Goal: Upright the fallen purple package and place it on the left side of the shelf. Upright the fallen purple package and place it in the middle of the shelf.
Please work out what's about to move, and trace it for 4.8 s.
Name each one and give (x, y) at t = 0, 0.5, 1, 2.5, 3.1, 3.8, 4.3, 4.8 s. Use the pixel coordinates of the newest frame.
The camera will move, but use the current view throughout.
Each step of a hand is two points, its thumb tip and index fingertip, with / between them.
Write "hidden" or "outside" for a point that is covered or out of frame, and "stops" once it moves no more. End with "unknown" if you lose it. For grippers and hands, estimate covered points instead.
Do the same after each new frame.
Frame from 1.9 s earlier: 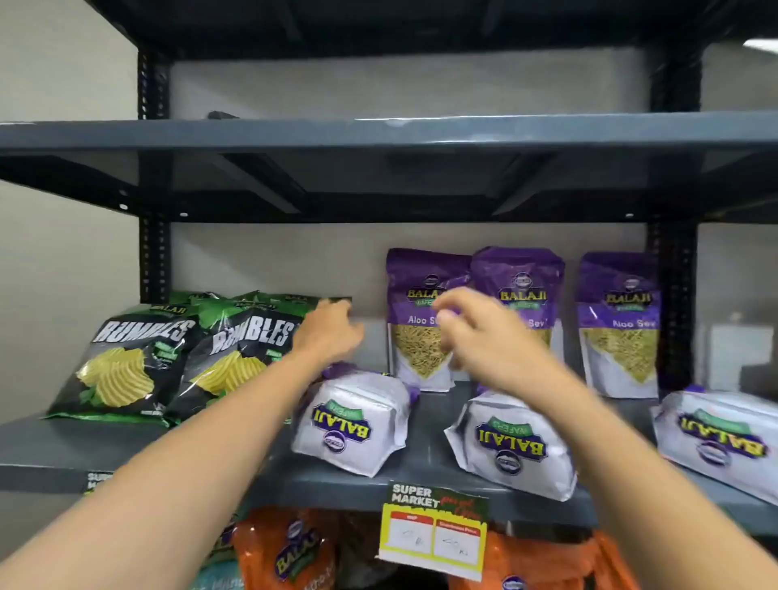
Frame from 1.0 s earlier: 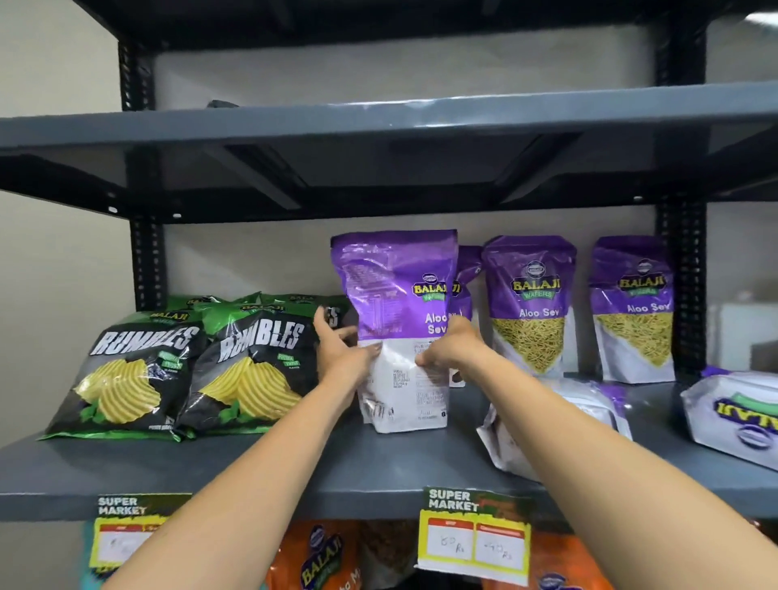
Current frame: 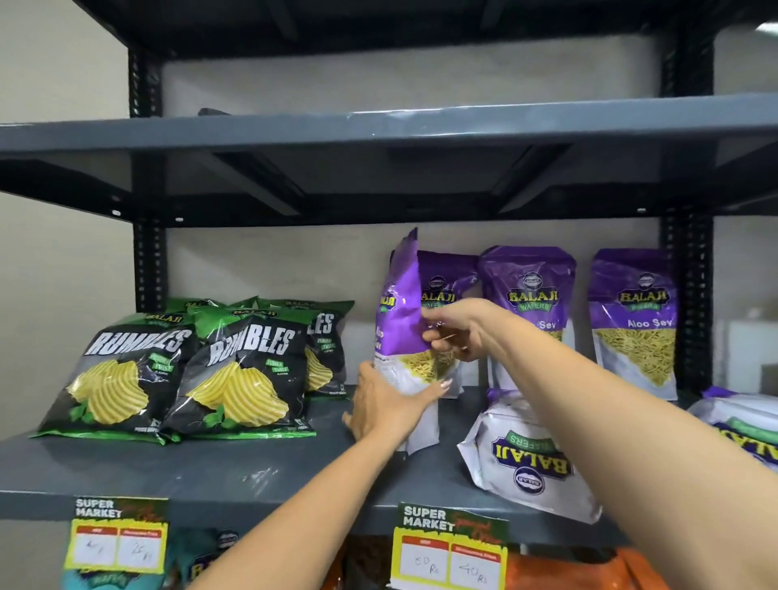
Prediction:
purple Balaji Aloo Sev pouch: (404, 343) (392, 340) (391, 341) (372, 358) stops
purple Balaji Aloo Sev pouch: (529, 453) (529, 453) (529, 453) (532, 446) (521, 336) (516, 338) (512, 340) (511, 344)
left hand: (452, 381)/(384, 371) (369, 396)/(359, 365) (399, 408)/(370, 366) (536, 401)/(521, 412) (528, 393)/(485, 302) (560, 400)/(519, 369) (584, 359)/(501, 360) (496, 335)/(493, 349)
right hand: (419, 313)/(428, 331) (399, 334)/(407, 335) (395, 337)/(406, 345) (574, 403)/(606, 379) (548, 375)/(566, 313) (549, 350)/(546, 361) (525, 356)/(522, 358) (530, 373)/(523, 347)

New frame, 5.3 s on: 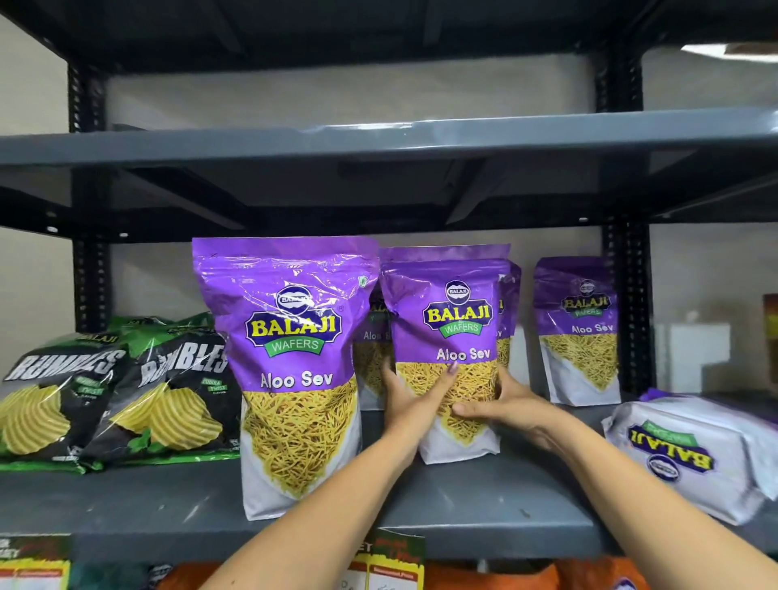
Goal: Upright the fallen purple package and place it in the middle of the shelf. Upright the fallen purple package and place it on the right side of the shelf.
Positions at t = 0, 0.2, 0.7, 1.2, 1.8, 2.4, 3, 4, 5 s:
purple Balaji Aloo Sev pouch: (690, 453) (690, 453) (690, 453) (690, 453) (711, 447) (623, 345) (612, 348) (609, 349) (597, 349)
left hand: (464, 364)/(407, 353) (465, 374)/(428, 369) (455, 391)/(428, 371) (554, 435)/(538, 386) (681, 405)/(666, 414) (639, 436)/(548, 332) (673, 404)/(593, 359) (625, 356)/(572, 368) (645, 380)/(546, 365)
right hand: (453, 414)/(464, 368) (456, 425)/(471, 373) (456, 446)/(479, 379) (667, 368)/(681, 349) (739, 415)/(774, 426) (661, 404)/(674, 351) (704, 356)/(669, 361) (650, 406)/(603, 372) (626, 416)/(602, 384)

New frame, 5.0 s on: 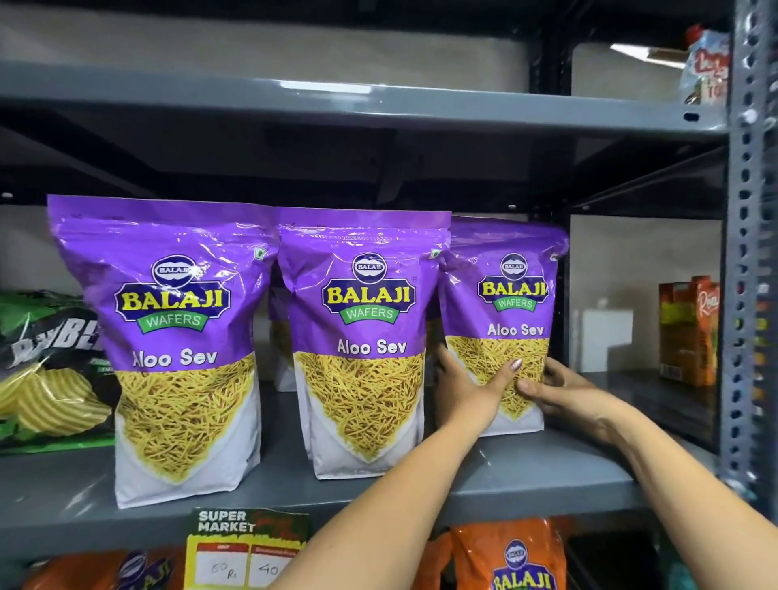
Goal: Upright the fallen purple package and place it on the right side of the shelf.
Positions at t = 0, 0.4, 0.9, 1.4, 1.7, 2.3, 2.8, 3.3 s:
purple Balaji Aloo Sev pouch: (176, 350) (176, 350) (176, 350) (176, 350) (176, 350) (176, 350) (170, 349) (144, 350)
purple Balaji Aloo Sev pouch: (500, 328) (524, 333) stops
left hand: (530, 357)/(457, 344) (557, 371)/(473, 357) (598, 431)/(462, 332) (349, 373)/(288, 356) (358, 371)/(307, 356) (167, 405)/(101, 361) (139, 368)/(120, 332) (208, 355)/(157, 290)
right hand: (517, 391)/(508, 362) (541, 405)/(533, 373) (574, 365)/(629, 318) (382, 407)/(415, 353) (380, 410)/(422, 348) (308, 415)/(307, 377) (196, 429)/(236, 347) (271, 394)/(276, 353)

